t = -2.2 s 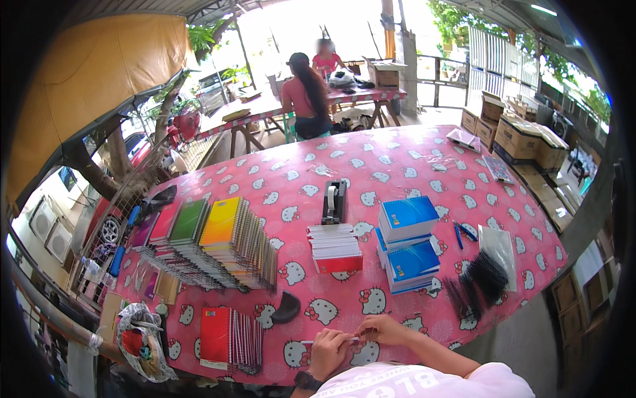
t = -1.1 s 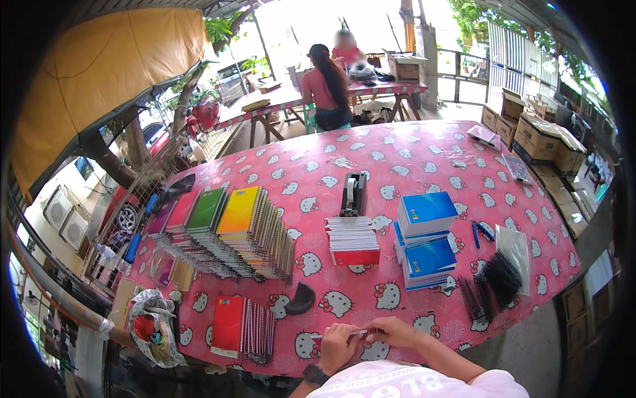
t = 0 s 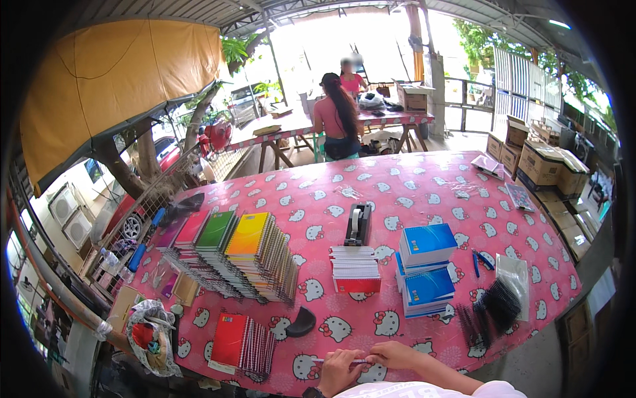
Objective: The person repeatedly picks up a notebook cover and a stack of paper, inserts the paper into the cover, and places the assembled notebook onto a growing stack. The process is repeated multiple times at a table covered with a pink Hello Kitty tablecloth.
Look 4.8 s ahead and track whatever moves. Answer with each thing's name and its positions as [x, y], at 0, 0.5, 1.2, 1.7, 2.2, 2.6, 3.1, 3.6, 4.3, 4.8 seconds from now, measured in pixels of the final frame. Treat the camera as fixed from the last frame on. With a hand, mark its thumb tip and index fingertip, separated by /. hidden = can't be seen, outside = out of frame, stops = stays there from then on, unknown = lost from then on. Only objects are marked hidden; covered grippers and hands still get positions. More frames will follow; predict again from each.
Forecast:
red notebook: [342, 362] [342, 362] [339, 363] [343, 367] [336, 368] [336, 365] [328, 362] [335, 362] [334, 370] [334, 359]
black curved tool: [302, 323] [302, 323] [316, 327] [375, 340] [369, 361] [363, 353] [351, 348] [345, 349] [339, 353] [331, 353]
left hand: [364, 364]/[362, 355] [366, 366]/[363, 358] [363, 369]/[358, 364] [358, 372]/[352, 364] [346, 369]/[344, 362] [342, 368]/[336, 347] [316, 360]/[308, 348] [314, 359]/[310, 350] [316, 360]/[314, 349] [322, 353]/[320, 347]
right hand: [366, 364]/[371, 357] [328, 343]/[318, 321] [323, 339]/[319, 327] [369, 358]/[374, 335] [365, 363]/[357, 358] [356, 361]/[357, 354] [348, 354]/[343, 350] [345, 355]/[336, 353] [334, 361]/[333, 352] [330, 355]/[327, 347]

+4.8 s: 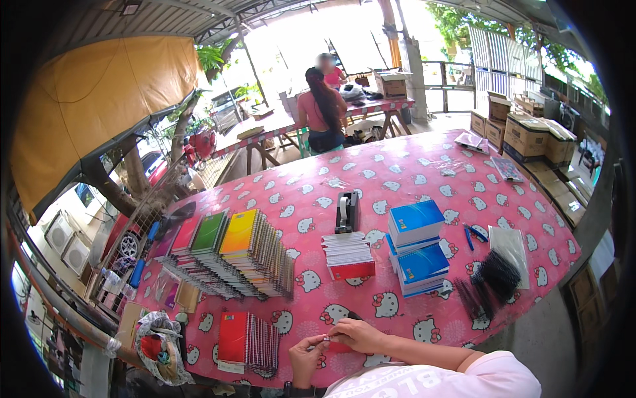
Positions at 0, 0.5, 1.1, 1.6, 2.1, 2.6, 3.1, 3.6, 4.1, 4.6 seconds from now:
red notebook: [338, 346] [340, 353] [303, 352] [192, 350] [233, 335] [232, 333] [232, 338] stops
red notebook: [352, 271] [352, 271] [352, 271] [352, 271] [352, 271] [352, 271] [334, 280] [344, 339] stops
left hand: [325, 342]/[323, 336] [327, 345]/[325, 341] [279, 348]/[277, 345] [160, 359]/[154, 352] [244, 346]/[224, 338] [257, 344]/[240, 332] [318, 338]/[307, 323] [327, 344]/[331, 341] [342, 343]/[347, 330] [350, 340]/[351, 331]
right hand: [332, 342]/[329, 334] [328, 348]/[331, 340] [331, 317]/[330, 307] [351, 327]/[348, 324] [355, 309]/[350, 303] [358, 310]/[350, 296] [342, 280]/[340, 278] [366, 334]/[363, 324] [473, 273]/[477, 267] [467, 291]/[470, 286]

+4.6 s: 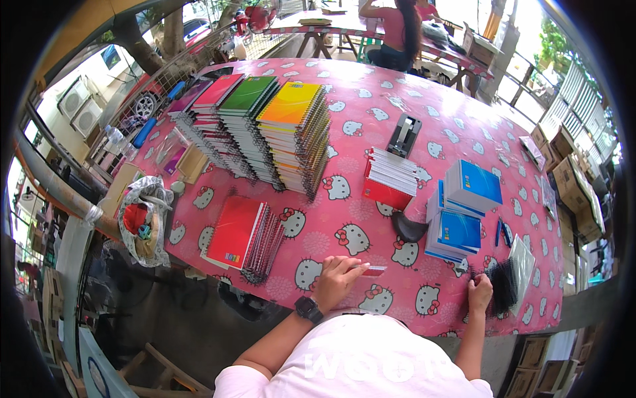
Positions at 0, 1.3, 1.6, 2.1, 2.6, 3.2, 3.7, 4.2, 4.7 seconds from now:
red notebook: [358, 270] [352, 266] [349, 267] [345, 267] [344, 266] [348, 266] [349, 278] stops
black curved tool: [408, 228] [408, 228] [408, 228] [408, 228] [408, 228] [408, 228] [405, 226] [397, 245] [393, 239]
black spiral coil: [471, 279] [376, 266] [384, 277] [381, 275] [382, 273] [383, 278] [388, 292] [374, 287] [360, 282]
left hand: [359, 274]/[365, 265] [360, 276]/[366, 263] [358, 276]/[364, 269] [362, 278]/[362, 265] [359, 275]/[363, 266] [368, 284]/[370, 273] [365, 291]/[365, 285] stops
right hand: [472, 281]/[476, 279] [377, 272]/[379, 260] [380, 281]/[380, 272] [376, 277]/[376, 264] [379, 279]/[371, 267] [380, 280]/[377, 265] [400, 244]/[404, 230] [385, 267]/[391, 246] [377, 255]/[382, 237]

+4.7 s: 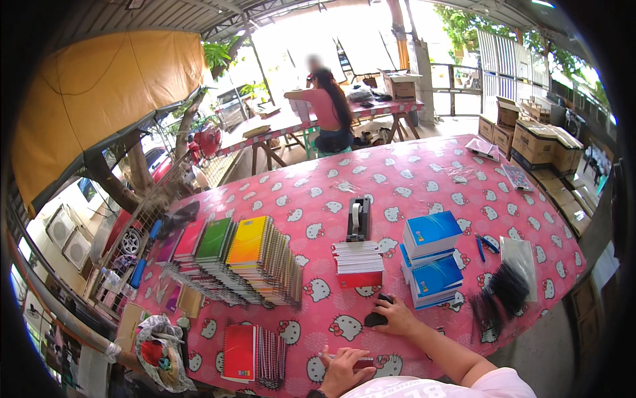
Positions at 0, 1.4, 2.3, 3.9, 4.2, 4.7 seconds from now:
red notebook: [350, 362] [338, 355] [349, 361] [349, 368] [309, 368] [240, 353]
black curved tool: [379, 313] [367, 352] [355, 344] [371, 325] stops
black spiral coil: [364, 359] [340, 359] [350, 357] [346, 355] [315, 354] [253, 352]
left hand: [373, 365]/[367, 360] [340, 359]/[328, 342] [331, 354]/[325, 344] [343, 354]/[337, 349] [291, 357]/[291, 352] [251, 326]/[244, 314]
right hand: [374, 330]/[372, 314] [367, 354]/[357, 353] [355, 350]/[350, 346] [346, 354]/[347, 350] [348, 339]/[348, 322] [368, 322]/[365, 319]

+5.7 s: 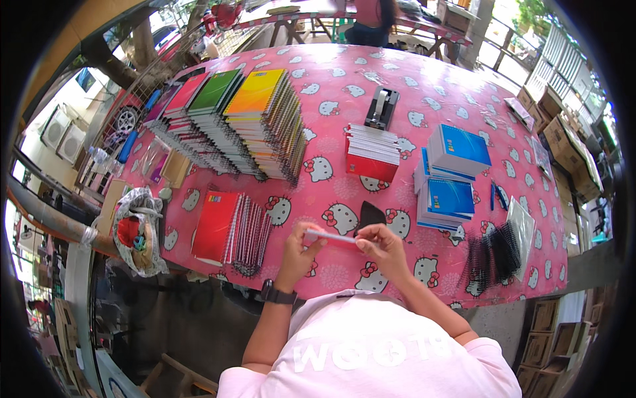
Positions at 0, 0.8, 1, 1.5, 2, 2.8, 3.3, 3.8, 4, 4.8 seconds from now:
red notebook: [336, 239] [345, 253] [344, 252] [341, 251] [340, 252] [340, 259] [339, 260] [338, 268] stops
black curved tool: [372, 217] [372, 217] [372, 217] [372, 217] [372, 217] [372, 217] [367, 224] [388, 236] [372, 258] [366, 255]
black spiral coil: hidden [483, 235] [474, 248] [494, 217] [379, 251] [376, 260] [384, 272] [359, 271] [347, 268] [344, 266]
left hand: [325, 241]/[318, 230] [342, 257]/[353, 248] [344, 255]/[354, 248] [350, 255]/[350, 252] [351, 256]/[355, 249] [363, 265]/[367, 251] [367, 270]/[363, 262] [354, 274]/[350, 264] [347, 272]/[346, 264] [344, 269]/[342, 258]
right hand: [357, 242]/[357, 236] [473, 230]/[481, 229] [466, 245]/[476, 245] [492, 221]/[496, 214] [375, 255]/[371, 248] [370, 261]/[363, 243] [365, 245]/[364, 216] [378, 248]/[377, 235] [368, 268]/[361, 260] [360, 266]/[358, 254]

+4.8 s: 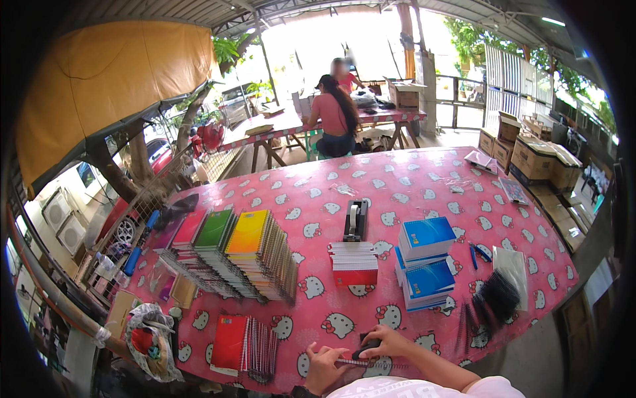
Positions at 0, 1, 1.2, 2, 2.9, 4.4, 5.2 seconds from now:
red notebook: [343, 365] [343, 364] [344, 365] [355, 355] [344, 363] [274, 374] [234, 338]
black curved tool: [367, 349] [360, 345] [355, 346] [365, 328] stops
black spiral coil: [349, 362] [345, 360] [346, 359] [355, 351] [342, 352] [263, 368] [217, 333]
left hand: [350, 365]/[346, 356] [328, 359]/[324, 351] [328, 357]/[325, 350] [334, 359]/[332, 351] [338, 354]/[337, 347] [277, 370]/[247, 351] [211, 345]/[211, 339]
right hand: [363, 359]/[360, 350] [353, 354]/[356, 345] [353, 352]/[355, 343] [359, 343]/[362, 324] [344, 353]/[341, 346] [270, 364]/[267, 359] [237, 309]/[239, 308]

